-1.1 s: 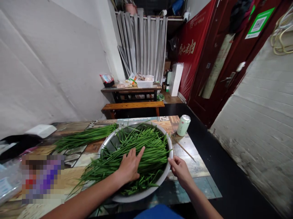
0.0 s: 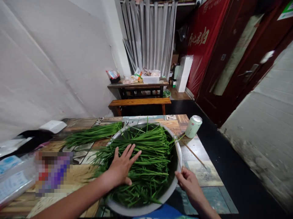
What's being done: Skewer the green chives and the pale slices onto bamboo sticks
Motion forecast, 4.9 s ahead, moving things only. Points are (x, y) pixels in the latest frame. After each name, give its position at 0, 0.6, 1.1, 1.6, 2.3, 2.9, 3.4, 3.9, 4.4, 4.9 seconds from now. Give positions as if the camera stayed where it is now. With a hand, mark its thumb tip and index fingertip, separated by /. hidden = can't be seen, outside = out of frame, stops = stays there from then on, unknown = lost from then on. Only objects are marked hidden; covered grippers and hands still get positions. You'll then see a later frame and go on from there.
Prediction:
bamboo skewer: (179, 161) (198, 160) (183, 148) (172, 152) (168, 154) (167, 154) (168, 155) (174, 155) (173, 158) (171, 157)
small bunch of green chives: hidden hidden hidden (152, 139) (155, 140) (155, 141) (156, 143) (164, 156) (163, 161) (163, 161)
left hand: (131, 186)/(142, 151) (154, 143)/(158, 141) (155, 142)/(156, 142) (157, 139)/(159, 139) (161, 140)/(162, 139) (160, 141)/(162, 138) (162, 145)/(165, 143) (154, 143)/(157, 141) (156, 142)/(158, 143) (156, 139)/(159, 139)
right hand: (174, 172)/(179, 180) (194, 176)/(191, 167) (185, 164)/(181, 152) (174, 166)/(171, 153) (173, 167)/(168, 156) (172, 168)/(167, 157) (172, 166)/(167, 157) (176, 163)/(175, 152) (175, 165)/(173, 160) (174, 166)/(171, 160)

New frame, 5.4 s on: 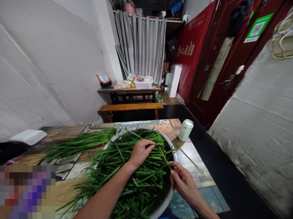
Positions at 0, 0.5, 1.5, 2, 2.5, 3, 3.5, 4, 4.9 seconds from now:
bamboo skewer: (167, 162) (167, 161) (170, 159) (172, 162) (179, 174) (177, 167) (169, 162) stops
small bunch of green chives: (160, 166) (160, 165) (164, 162) (164, 166) (171, 181) (168, 171) (161, 166) stops
left hand: (154, 146)/(156, 145) (155, 147)/(158, 147) (168, 161)/(172, 160) (156, 154)/(157, 154) (158, 162)/(157, 160) (157, 157)/(158, 157) (157, 146)/(160, 144) stops
right hand: (171, 170)/(167, 164) (170, 169)/(166, 164) (173, 166)/(169, 166) (176, 170)/(172, 161) (186, 184)/(177, 178) (181, 174)/(174, 169) (172, 169)/(167, 165) stops

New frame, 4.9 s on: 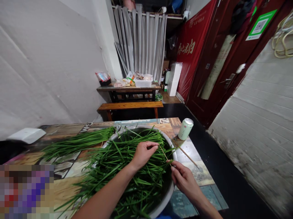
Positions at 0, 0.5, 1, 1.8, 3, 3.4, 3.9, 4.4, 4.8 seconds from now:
left hand: (158, 147)/(160, 145) (162, 152)/(164, 151) (155, 153)/(156, 152) (157, 148)/(159, 148) (159, 148)/(160, 149) (159, 148)/(160, 149) (161, 152)/(163, 152) (157, 156)/(158, 156) (159, 151)/(160, 151)
right hand: (171, 167)/(165, 163) (171, 166)/(167, 160) (175, 166)/(171, 160) (172, 170)/(168, 164) (171, 169)/(167, 165) (171, 169)/(166, 165) (171, 168)/(167, 162) (176, 167)/(172, 162) (175, 171)/(170, 165)

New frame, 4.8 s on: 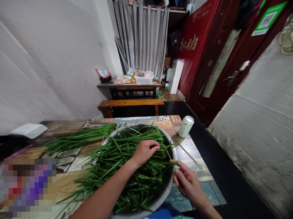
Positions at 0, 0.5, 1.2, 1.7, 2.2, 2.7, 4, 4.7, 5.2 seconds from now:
bamboo skewer: (171, 159) (168, 158) (168, 157) (169, 157) (172, 156) (176, 164) (170, 159) (189, 155) (228, 167)
small bunch of green chives: (163, 164) (161, 162) (161, 162) (162, 160) (164, 159) (168, 166) (162, 163) (176, 157) (209, 172)
left hand: (159, 147)/(160, 147) (159, 145)/(161, 142) (160, 145)/(160, 145) (161, 147)/(162, 147) (160, 147)/(162, 148) (157, 150)/(159, 152) (161, 146)/(163, 143) (154, 155)/(157, 154) (157, 168)/(161, 135)
right hand: (174, 167)/(170, 161) (172, 166)/(168, 160) (172, 166)/(167, 159) (173, 164)/(168, 157) (175, 164)/(170, 157) (181, 174)/(174, 165) (173, 166)/(168, 160) (195, 165)/(189, 154) (228, 188)/(216, 166)

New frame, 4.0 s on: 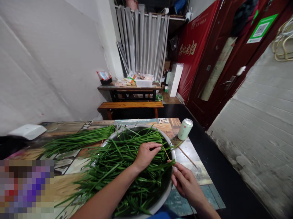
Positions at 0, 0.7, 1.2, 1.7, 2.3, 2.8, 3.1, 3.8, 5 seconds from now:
bamboo skewer: (170, 161) (188, 157) (225, 168) (175, 173) (172, 163) (168, 159) (167, 158) (167, 159) (170, 159)
small bunch of green chives: (162, 165) (176, 159) (207, 173) (157, 183) (160, 173) (158, 172) (159, 171) (158, 171) (161, 171)
left hand: (160, 148)/(163, 145) (153, 157)/(157, 157) (157, 169)/(161, 137) (136, 182)/(140, 179) (155, 157)/(156, 159) (155, 146)/(157, 144) (156, 146)/(158, 143) (156, 148)/(159, 144) (161, 156)/(164, 155)
right hand: (173, 168)/(167, 162) (194, 167)/(189, 156) (225, 187)/(214, 167) (175, 179)/(172, 176) (172, 167)/(168, 163) (168, 162)/(164, 161) (168, 162)/(164, 161) (167, 161)/(163, 162) (171, 163)/(167, 158)

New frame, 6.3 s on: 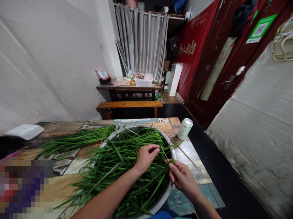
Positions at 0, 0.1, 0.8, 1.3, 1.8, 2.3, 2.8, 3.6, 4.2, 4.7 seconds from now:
left hand: (159, 149)/(160, 147) (159, 149)/(160, 148) (153, 151)/(155, 149) (157, 149)/(158, 148) (158, 148)/(160, 147) (158, 149)/(160, 147) (164, 158)/(167, 156) (154, 149)/(155, 149) (158, 147)/(161, 146) (157, 149)/(161, 150)

